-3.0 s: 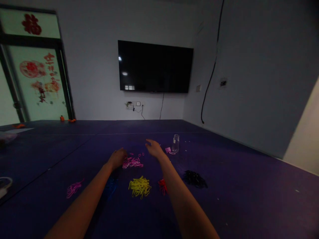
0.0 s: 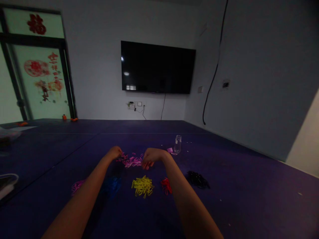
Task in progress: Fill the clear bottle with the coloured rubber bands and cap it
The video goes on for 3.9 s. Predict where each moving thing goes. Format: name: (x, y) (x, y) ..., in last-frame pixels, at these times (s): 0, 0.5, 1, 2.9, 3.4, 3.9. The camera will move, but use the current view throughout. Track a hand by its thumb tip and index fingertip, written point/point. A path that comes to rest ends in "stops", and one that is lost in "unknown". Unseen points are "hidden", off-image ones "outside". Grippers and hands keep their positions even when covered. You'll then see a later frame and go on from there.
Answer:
left hand: (126, 154)/(122, 157) (130, 154)/(131, 154) (132, 154)/(131, 158) (127, 150)/(127, 152) (128, 149)/(129, 152) (129, 155)/(129, 156)
right hand: (143, 165)/(143, 168) (148, 156)/(144, 152) (140, 157)/(137, 159) (142, 156)/(138, 155) unknown

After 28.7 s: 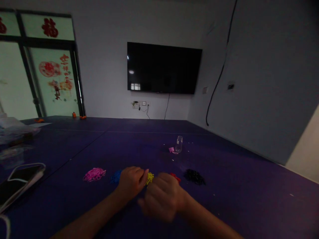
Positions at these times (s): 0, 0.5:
left hand: (146, 172)/(142, 180) (149, 178)/(146, 185)

